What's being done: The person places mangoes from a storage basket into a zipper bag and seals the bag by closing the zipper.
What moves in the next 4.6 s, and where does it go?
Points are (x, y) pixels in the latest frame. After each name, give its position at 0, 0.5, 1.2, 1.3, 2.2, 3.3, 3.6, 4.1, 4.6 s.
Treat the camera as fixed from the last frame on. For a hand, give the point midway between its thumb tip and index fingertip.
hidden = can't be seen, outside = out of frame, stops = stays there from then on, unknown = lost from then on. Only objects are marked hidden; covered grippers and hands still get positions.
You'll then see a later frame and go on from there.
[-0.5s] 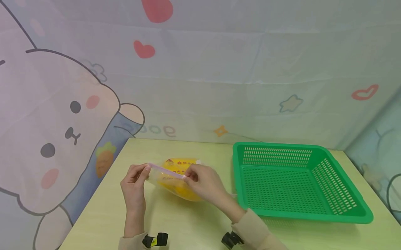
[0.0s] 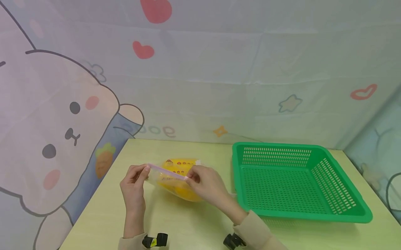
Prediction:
right hand: (187, 177) (189, 178) (193, 179) (194, 179) (202, 180) (207, 182) stops

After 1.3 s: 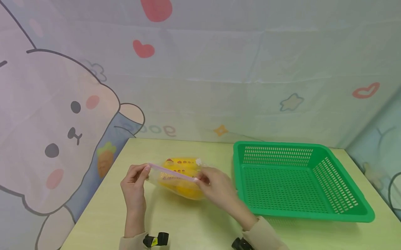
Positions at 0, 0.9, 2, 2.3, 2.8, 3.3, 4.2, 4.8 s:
right hand: (195, 178) (202, 179) (208, 182) (208, 181) (210, 182) (211, 182) (214, 182) (216, 183)

